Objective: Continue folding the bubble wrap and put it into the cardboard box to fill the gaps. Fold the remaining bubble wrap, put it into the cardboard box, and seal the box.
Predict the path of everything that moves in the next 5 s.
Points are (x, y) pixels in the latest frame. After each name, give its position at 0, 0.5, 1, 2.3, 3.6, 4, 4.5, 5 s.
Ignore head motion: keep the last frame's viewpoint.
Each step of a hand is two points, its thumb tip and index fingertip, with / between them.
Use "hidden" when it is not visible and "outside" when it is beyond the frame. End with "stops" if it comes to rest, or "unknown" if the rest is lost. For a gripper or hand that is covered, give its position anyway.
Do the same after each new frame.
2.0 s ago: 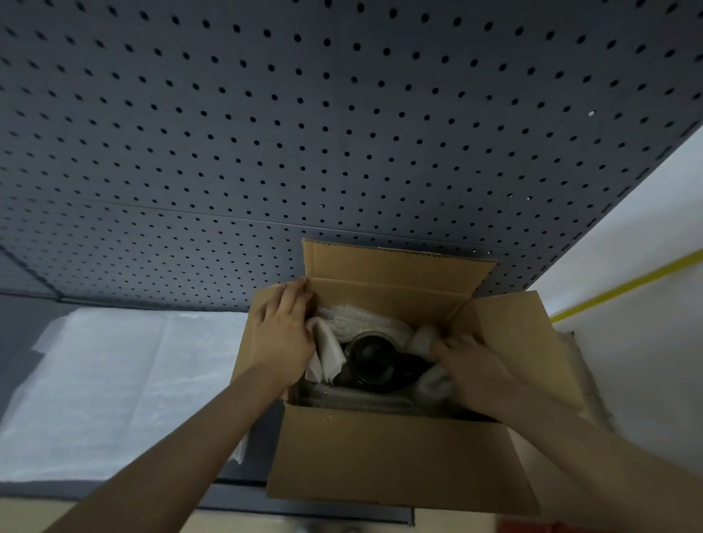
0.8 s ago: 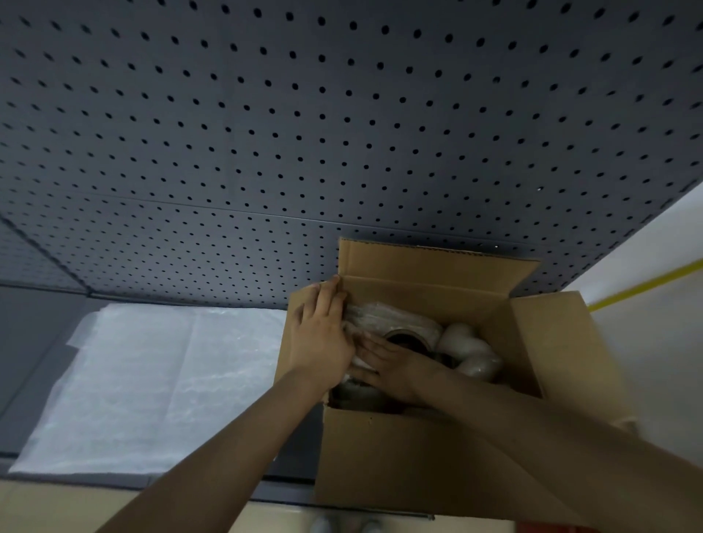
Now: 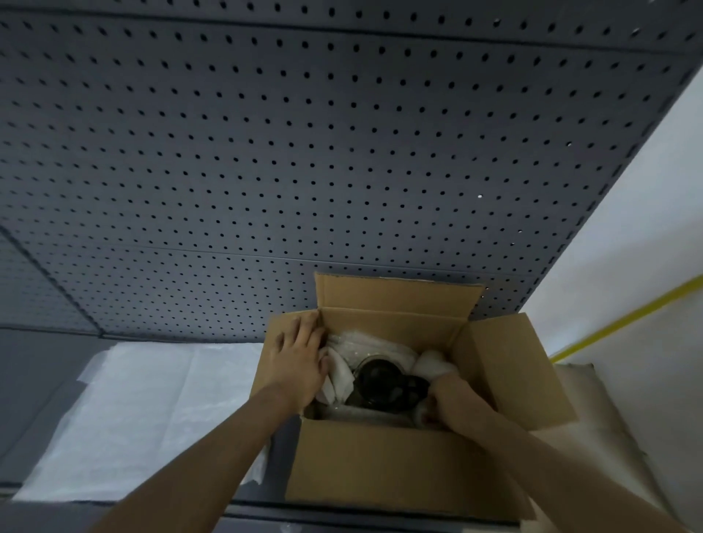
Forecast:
folded white bubble wrap sheet: (154, 418) (154, 418) (154, 418) (106, 409) (140, 411) (146, 410) (143, 409) (156, 420)
left hand: (332, 347)/(325, 326) (306, 332)/(302, 317) (135, 344)/(144, 317) (101, 429)/(121, 398) (148, 461)/(171, 431) (129, 412)/(142, 386) (120, 419)/(134, 383) (111, 410)/(113, 382)
right hand: (426, 409)/(432, 402) (395, 364)/(398, 366) (187, 328)/(179, 329) (133, 386)/(151, 381) (188, 417)/(205, 384) (154, 419)/(191, 385) (162, 420)/(192, 391) (220, 413)/(238, 397)

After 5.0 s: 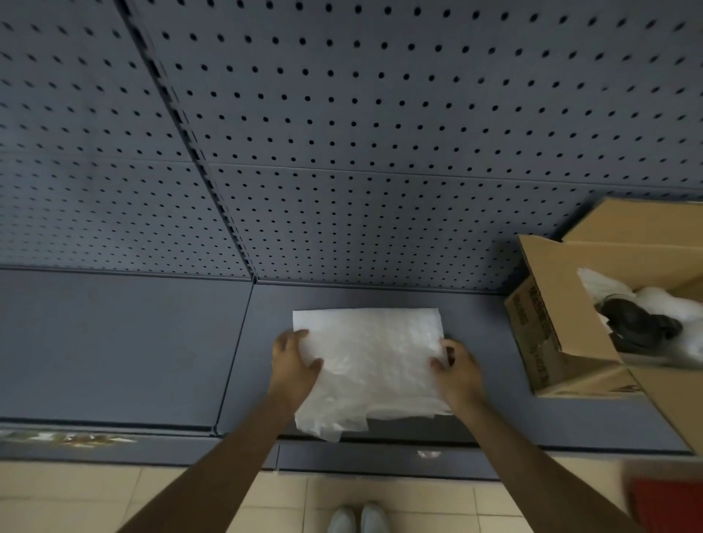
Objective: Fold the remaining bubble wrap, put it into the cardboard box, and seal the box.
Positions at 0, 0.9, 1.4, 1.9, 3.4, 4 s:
folded white bubble wrap sheet: (371, 368) (415, 280) outside (696, 294) (621, 313) (625, 314)
left hand: (319, 360)/(306, 330) (320, 209)/(310, 171) (688, 227)/outside (644, 263)/(675, 224) (640, 363)/(655, 276) (689, 367)/(661, 279)
right hand: (432, 359)/(440, 342) (577, 281)/(551, 256) outside outside (681, 357)/(666, 286) (694, 360)/(660, 289)

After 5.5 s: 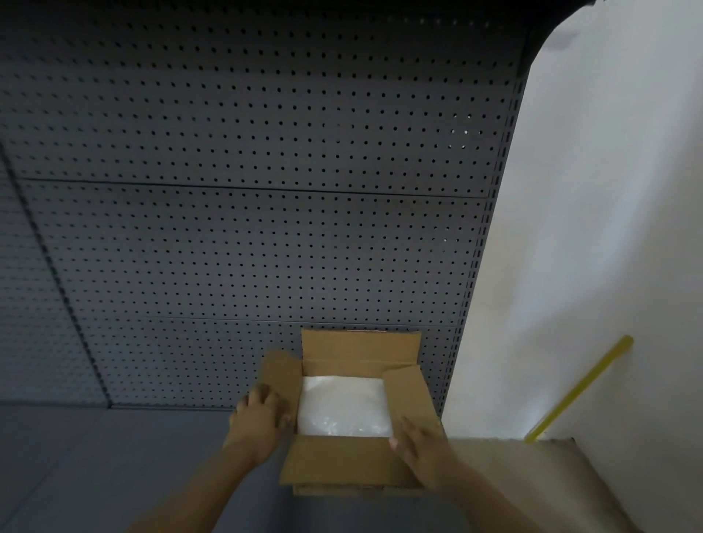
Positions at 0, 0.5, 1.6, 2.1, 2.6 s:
left hand: (287, 410)/(277, 397) (333, 501)/(332, 428) (341, 399)/(328, 378) (347, 400)/(341, 345) (346, 393)/(342, 364)
right hand: (392, 434)/(400, 411) (394, 445)/(400, 428) (390, 401)/(385, 388) (378, 380)/(378, 349) (367, 376)/(369, 362)

